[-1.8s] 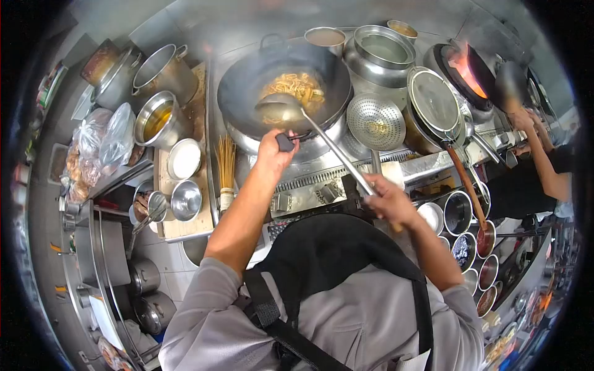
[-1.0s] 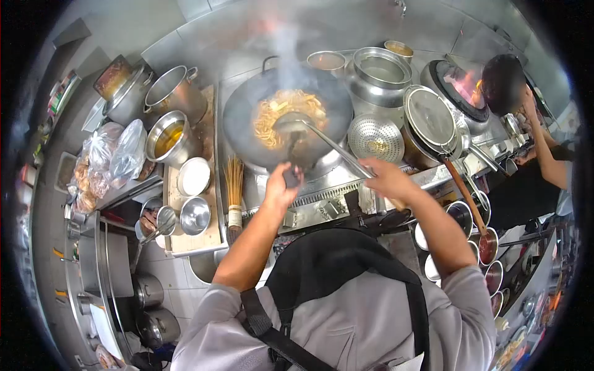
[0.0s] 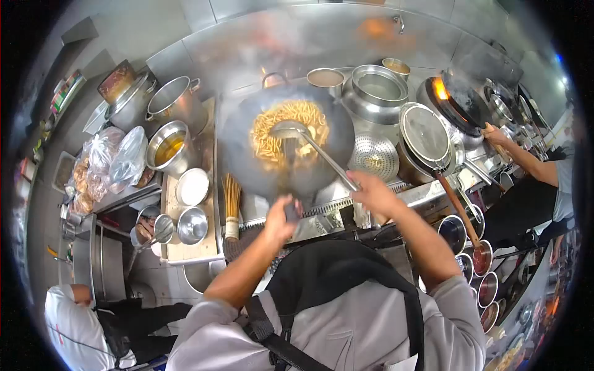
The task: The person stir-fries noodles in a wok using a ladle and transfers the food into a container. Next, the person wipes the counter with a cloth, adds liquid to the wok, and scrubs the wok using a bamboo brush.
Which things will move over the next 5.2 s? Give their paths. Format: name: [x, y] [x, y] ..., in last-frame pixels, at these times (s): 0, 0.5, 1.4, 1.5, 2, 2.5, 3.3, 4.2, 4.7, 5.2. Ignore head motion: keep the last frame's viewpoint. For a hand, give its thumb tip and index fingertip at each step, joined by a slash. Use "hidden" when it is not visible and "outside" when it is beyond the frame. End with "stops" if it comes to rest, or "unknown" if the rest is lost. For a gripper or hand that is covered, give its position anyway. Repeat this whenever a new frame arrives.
large black wok: [288, 141] [286, 129] [286, 129] [286, 129] [291, 131] [291, 143] [288, 147] [286, 128] stops
long steel ladle with wooden handle: [325, 157] [345, 146] [322, 145] [326, 145] [334, 179] [340, 172] [328, 157] [335, 156] [321, 135] [298, 135]
dark grey cloth: [291, 212] [280, 219] [265, 237] [266, 217] [289, 179] [283, 207] [291, 224] [283, 190] [253, 245] [253, 251]
left hand: [288, 196]/[288, 198] [274, 203]/[279, 206] [255, 224]/[266, 225] [248, 202]/[268, 204] [287, 166]/[292, 165] [281, 190]/[286, 193] [291, 206]/[290, 208] [275, 176]/[281, 180] [241, 236]/[259, 233] [242, 240]/[256, 239]
right hand: [354, 195]/[349, 172] [355, 194]/[359, 176] [373, 168]/[355, 150] [370, 192]/[363, 170] [375, 223]/[367, 203] [387, 215]/[377, 194] [361, 201]/[356, 178] [355, 215]/[355, 194] [336, 162]/[337, 154] [330, 157]/[320, 144]

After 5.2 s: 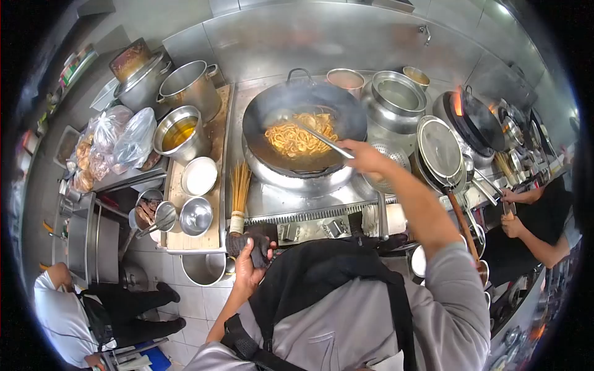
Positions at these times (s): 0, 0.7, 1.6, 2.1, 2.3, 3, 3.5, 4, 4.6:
large black wok: [304, 127] [310, 123] [307, 134] [307, 136] [309, 156] [307, 132] [305, 128] [308, 133] [309, 135]
long steel ladle with wooden handle: [318, 136] [343, 176] [350, 168] [349, 171] [353, 169] [362, 150] [321, 130] [349, 178] [350, 170]
dark grey cloth: [259, 249] [298, 170] [297, 189] [298, 187] [294, 230] [296, 175] [294, 176] [302, 179] [298, 188]
stir-fried noodles: [301, 135] [316, 133] [313, 136] [308, 143] [311, 131] [309, 138] [300, 130] [322, 138] [314, 140]
left hand: [249, 238]/[263, 238] [299, 159]/[305, 160] [299, 175]/[300, 177] [299, 177]/[299, 179] [298, 213]/[298, 214] [296, 163]/[295, 164] [295, 161]/[294, 163] [302, 167]/[303, 168] [300, 174]/[298, 176]
right hand: [349, 162]/[340, 148] [360, 237]/[365, 216] [375, 211]/[370, 189] [376, 212]/[371, 190] [382, 213]/[379, 187] [358, 182]/[363, 170] [335, 154]/[336, 143] [385, 221]/[378, 200] [373, 215]/[367, 194]

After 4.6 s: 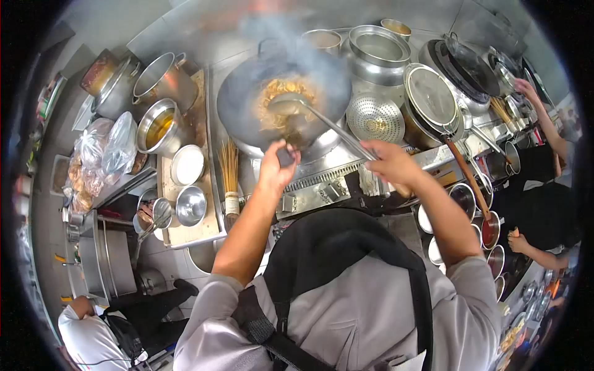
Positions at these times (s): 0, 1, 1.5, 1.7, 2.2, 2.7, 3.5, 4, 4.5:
large black wok: [285, 99] [284, 98] [283, 100] [284, 115] [281, 103] [280, 102] [269, 115] [290, 116] [291, 112]
long steel ladle with wooden handle: [334, 128] [330, 125] [329, 119] [340, 131] [341, 135] [351, 106] [316, 167] [341, 146] [341, 146]
dark grey cloth: [284, 157] [285, 163] [287, 172] [281, 190] [277, 166] [273, 160] [260, 195] [269, 198] [270, 202]
stir-fried noodles: [288, 102] [286, 97] [284, 94] [279, 90] [282, 101] [281, 108] [275, 127] [296, 118] [298, 117]
left hand: [283, 142]/[282, 144] [284, 147]/[281, 150] [287, 156]/[286, 158] [280, 172]/[281, 173] [276, 149]/[278, 153] [270, 145]/[272, 147] [260, 176]/[259, 179] [269, 179]/[275, 178] [274, 181]/[282, 179]
right hand: [368, 173]/[358, 151] [362, 164]/[355, 141] [360, 161]/[353, 137] [385, 173]/[374, 148] [386, 176]/[374, 155] [373, 160]/[368, 136] [341, 190]/[332, 194] [369, 208]/[372, 195] [382, 201]/[369, 200]

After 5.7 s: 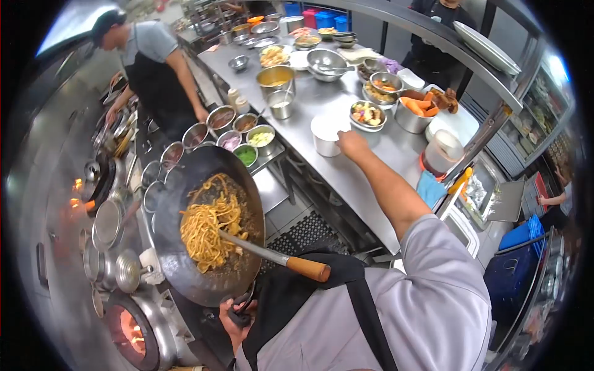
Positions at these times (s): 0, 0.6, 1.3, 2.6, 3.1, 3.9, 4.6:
large black wok: [210, 225] [278, 174] [246, 202] [254, 219] [253, 219] [248, 221] [284, 131]
long steel ladle with wooden handle: [253, 249] [309, 210] [300, 222] [315, 228] [304, 255] [288, 258] [347, 152]
dark grey cloth: [239, 316] [270, 264] [235, 276] [236, 285] [232, 282] [231, 282] [250, 204]
white takeaway container: [329, 134] [342, 134] stops
stir-fried noodles: [211, 227] [277, 174] [243, 191] [251, 207] [245, 221] [234, 225] [277, 122]
left hand: [227, 301]/[236, 306] [267, 247]/[279, 249] [233, 263]/[248, 269] [236, 271]/[246, 275] [234, 270]/[238, 272] [232, 270]/[236, 271] [256, 184]/[273, 195]
right hand: [339, 145]/[341, 134] [337, 219]/[335, 229] [302, 297]/[301, 283] [312, 311]/[317, 285] [299, 312]/[294, 295] [297, 310]/[279, 296] [375, 175]/[336, 174]

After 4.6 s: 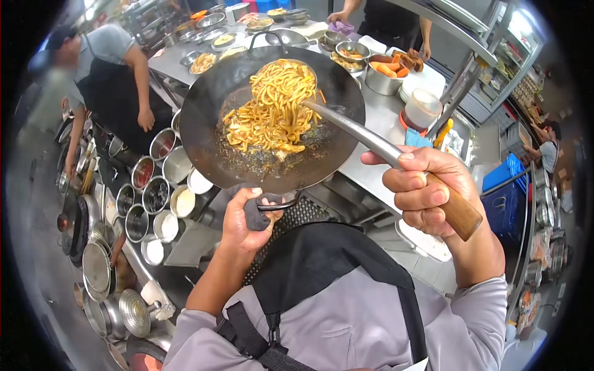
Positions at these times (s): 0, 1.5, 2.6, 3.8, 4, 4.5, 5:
large black wok: [273, 119] [247, 56] [258, 50] [263, 46] stops
long steel ladle with wooden handle: [357, 131] [350, 78] [314, 28] [349, 82] [356, 82] [353, 81] [342, 59]
dark grey cloth: [254, 210] [245, 106] [246, 110] [253, 96] stops
stir-fried noodles: [273, 109] [251, 59] [269, 60] [272, 58] [272, 58] [274, 58] [277, 60]
left hand: [256, 186]/[276, 193] [247, 96]/[246, 98] [250, 102]/[248, 101] [258, 88]/[255, 89] stops
right hand: [412, 154]/[368, 160] [383, 112]/[377, 105] [352, 61]/[343, 40] [408, 117]/[392, 93] [423, 118]/[402, 91] [413, 114]/[391, 86] [389, 106]/[380, 81]

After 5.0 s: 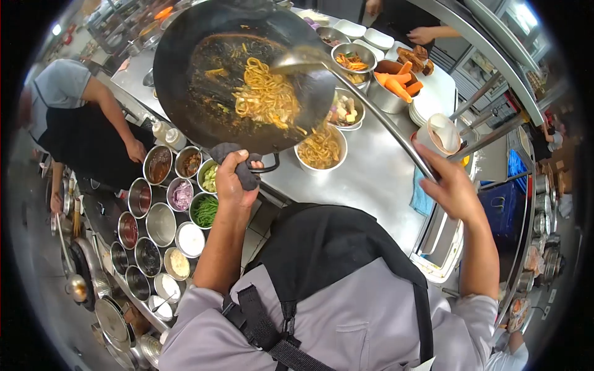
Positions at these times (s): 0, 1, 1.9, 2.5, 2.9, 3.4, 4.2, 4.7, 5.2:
large black wok: [244, 77] [252, 76] [249, 77] [251, 78] [249, 76] [242, 71] [258, 74] [262, 74] [254, 69]
long steel ladle with wooden handle: [368, 103] [406, 162] [385, 152] [339, 115] [376, 153] [364, 117] [357, 110] [386, 136] [399, 174]
stir-fried noodles: [266, 96] [282, 107] [322, 151] stops
right hand: [428, 186]/[420, 145] [468, 234]/[457, 198] [447, 220]/[435, 183] [402, 189]/[390, 151] [444, 218]/[429, 184] [400, 196]/[397, 159] [407, 182]/[402, 146] [430, 209]/[428, 177] [455, 246]/[449, 216]

